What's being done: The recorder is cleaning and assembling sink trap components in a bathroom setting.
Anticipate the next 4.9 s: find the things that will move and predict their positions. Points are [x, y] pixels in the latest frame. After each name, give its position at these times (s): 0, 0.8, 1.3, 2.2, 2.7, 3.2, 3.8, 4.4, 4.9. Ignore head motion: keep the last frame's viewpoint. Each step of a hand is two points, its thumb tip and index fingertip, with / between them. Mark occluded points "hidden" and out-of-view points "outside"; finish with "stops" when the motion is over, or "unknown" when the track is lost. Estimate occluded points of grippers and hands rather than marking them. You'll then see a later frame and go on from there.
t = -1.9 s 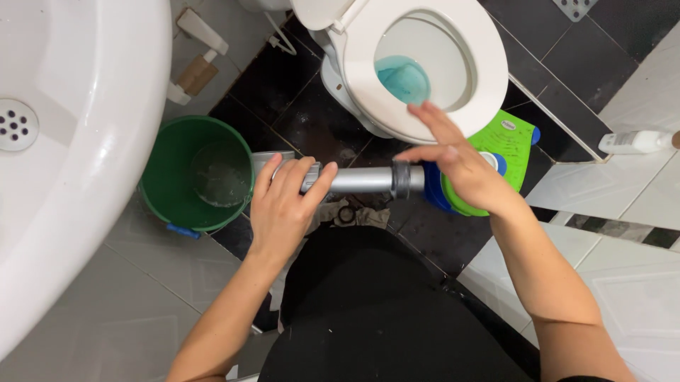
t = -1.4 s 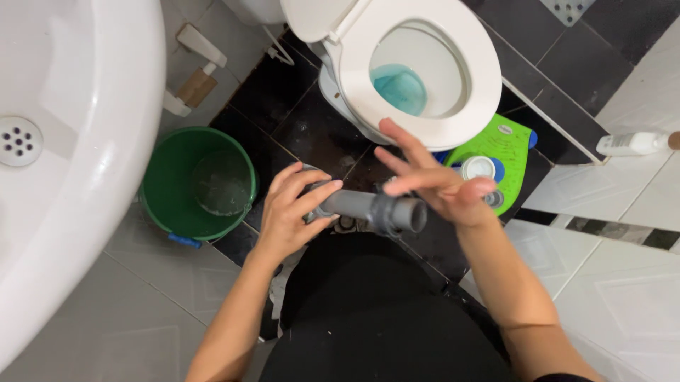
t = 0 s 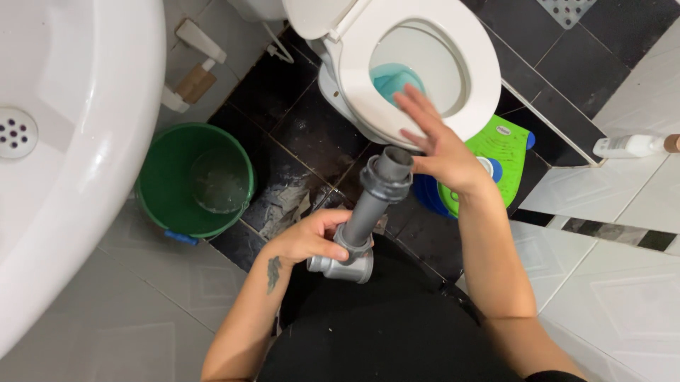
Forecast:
gray plastic sink trap with pipe: [359, 226] [348, 214] [350, 241] [354, 192] [346, 198] [347, 200] [354, 210] [317, 196] [280, 215]
left hand: [345, 259]/[369, 232] [337, 252]/[356, 214] [323, 264]/[366, 244] [356, 219]/[349, 180] [346, 229]/[345, 194] [347, 229]/[352, 205] [348, 241]/[359, 219] [313, 226]/[332, 201] [287, 229]/[277, 219]
right hand: [409, 185]/[393, 100] [406, 173]/[403, 121] [402, 194]/[361, 109] [393, 160]/[409, 120] [386, 166]/[377, 131] [388, 151]/[434, 138] [399, 164]/[366, 127] [362, 167]/[340, 141] [362, 193]/[358, 195]

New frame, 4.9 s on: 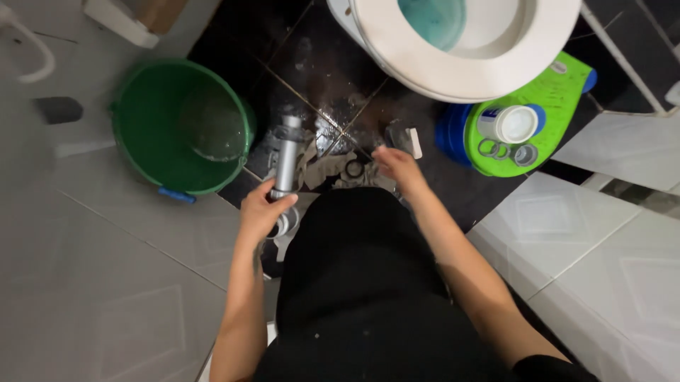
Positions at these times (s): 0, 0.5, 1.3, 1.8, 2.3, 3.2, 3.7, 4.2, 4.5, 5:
gray plastic sink trap with pipe: [285, 178] [297, 189] [319, 173] [384, 192] [379, 223] [381, 228] [377, 223] [374, 212] [366, 231] [365, 237]
black rubber gasket ring: [355, 169] [354, 161] [385, 121] [473, 142] [429, 187] [391, 176] [385, 173] [380, 159] [381, 178] [384, 202]
left hand: [294, 197]/[282, 181] [305, 201]/[289, 187] [325, 193]/[311, 168] [378, 231]/[376, 185] [379, 261]/[380, 216] [384, 173]/[400, 184] [385, 166]/[403, 173] [382, 157]/[397, 157] [362, 176]/[400, 185] [372, 202]/[394, 204]
right hand: [379, 150]/[374, 149] [345, 167]/[359, 144] [398, 127]/[392, 107] [496, 162]/[468, 86] [456, 192]/[416, 135] [416, 172]/[385, 88] [406, 174]/[391, 75] [391, 152]/[396, 74] [466, 167]/[404, 81] [409, 227]/[362, 141]

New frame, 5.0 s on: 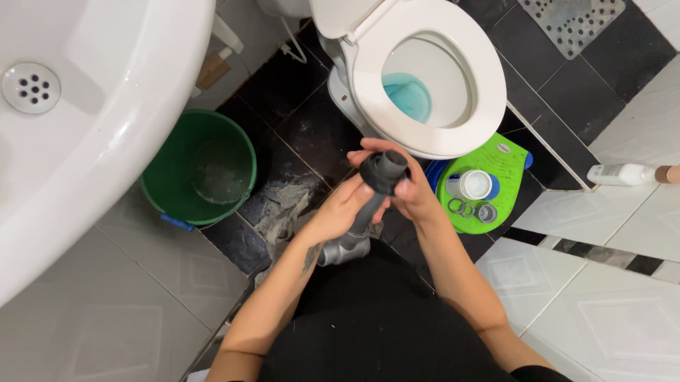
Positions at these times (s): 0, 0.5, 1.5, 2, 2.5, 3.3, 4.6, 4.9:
gray plastic sink trap with pipe: [363, 216] [374, 200] [359, 186] [323, 176] [319, 180] [330, 184] [346, 174] [367, 191]
black rubber gasket ring: [382, 174] [375, 198] [382, 183] [388, 190] [373, 160] [378, 179] [367, 148] [386, 169]
left hand: [371, 182]/[387, 192] [365, 212]/[373, 203] [376, 200]/[374, 170] [370, 201]/[379, 171] [367, 179]/[358, 149] [368, 195]/[368, 167] [370, 170]/[355, 152] [381, 189]/[380, 172]
right hand: [402, 185]/[365, 141] [407, 202]/[372, 161] [375, 216]/[386, 153] [399, 171]/[398, 171] [380, 206]/[393, 172] [388, 226]/[382, 202] [390, 195]/[407, 136] [402, 175]/[413, 130]

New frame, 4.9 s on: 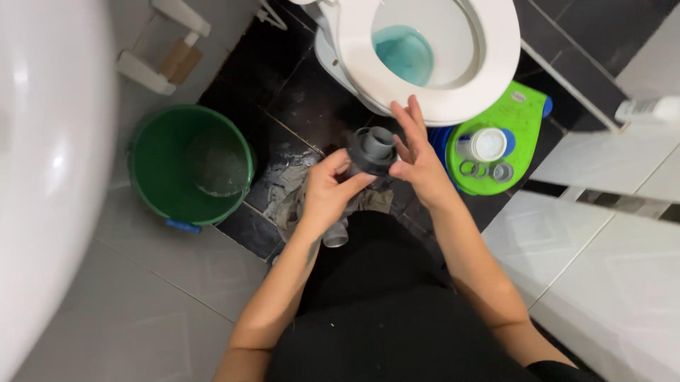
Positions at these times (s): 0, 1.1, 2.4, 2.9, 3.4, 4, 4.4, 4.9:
gray plastic sink trap with pipe: [354, 178] [343, 176] [314, 177] [312, 177] [319, 175] stops
black rubber gasket ring: [372, 152] [312, 146] [270, 124] [266, 120] [278, 115] [266, 103] [287, 123] [284, 103]
left hand: [369, 174]/[366, 155] [331, 161]/[332, 160] [291, 144]/[302, 136] [292, 144]/[298, 134] [304, 141]/[311, 134] [302, 134]/[310, 114] [304, 135]/[317, 133] [298, 139]/[317, 121]
right hand: [388, 159]/[398, 101] [453, 153]/[461, 128] [404, 212]/[391, 192] [396, 225]/[386, 204] [397, 238]/[377, 197] [449, 236]/[398, 193] [431, 259]/[382, 211] [404, 209]/[360, 199]

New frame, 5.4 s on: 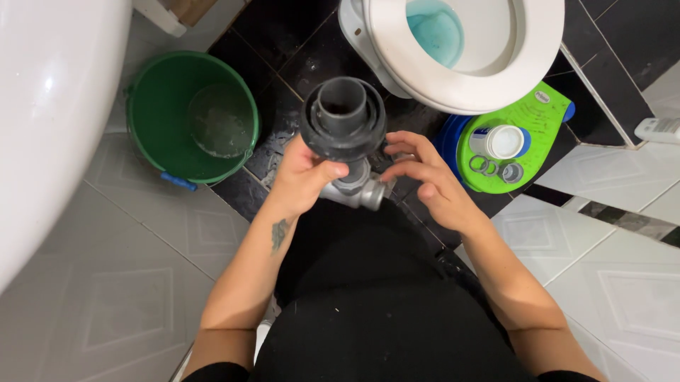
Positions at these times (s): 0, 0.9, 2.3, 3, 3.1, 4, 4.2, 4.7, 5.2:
gray plastic sink trap with pipe: [348, 164] [319, 165] [361, 131] [362, 131] [361, 132] [364, 143] [364, 146] [373, 162] [378, 170]
black rubber gasket ring: [342, 120] [246, 147] [296, 88] [299, 89] [298, 88] [313, 102] [320, 106] [355, 120] [367, 124]
left hand: [342, 169]/[348, 134] [289, 189]/[307, 139] [325, 106]/[328, 97] [330, 105]/[337, 106] [329, 104]/[337, 105] [331, 112]/[346, 115] [331, 113]/[350, 119] [349, 126]/[380, 134] [356, 131]/[382, 140]
right hand: [426, 192]/[385, 181] [483, 215]/[403, 201] [510, 228]/[453, 174] [551, 194]/[452, 158] [545, 196]/[452, 156] [446, 223]/[435, 147] [450, 217]/[442, 148] [433, 228]/[421, 149] [430, 235]/[420, 162]

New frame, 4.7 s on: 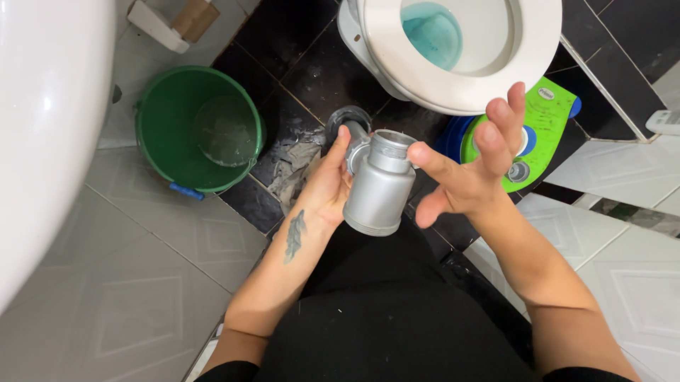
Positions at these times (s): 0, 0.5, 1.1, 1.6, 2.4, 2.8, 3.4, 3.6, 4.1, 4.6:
gray plastic sink trap with pipe: [367, 164] [372, 172] [372, 170] [368, 169] [343, 159] [339, 168] [355, 165] [360, 172] [324, 166] [321, 155]
black rubber gasket ring: [347, 123] [359, 126] [354, 129] [340, 132] [307, 134] [315, 143] [344, 139] [360, 125] [297, 90] [287, 95]
left hand: [341, 129]/[373, 136] [349, 134]/[374, 142] [347, 136]/[371, 147] [338, 137]/[367, 144] [315, 137]/[334, 138] [319, 144]/[333, 150] [339, 148]/[357, 153] [351, 135]/[370, 140] [292, 116]/[324, 102] [283, 112]/[311, 101]
right hand: [421, 228]/[405, 149] [418, 234]/[403, 162] [425, 244]/[400, 162] [451, 225]/[437, 143] [492, 146]/[497, 136] [454, 154]/[481, 130] [535, 144]/[503, 129] [528, 154]/[466, 148] [416, 200]/[327, 216] [363, 259]/[327, 189]

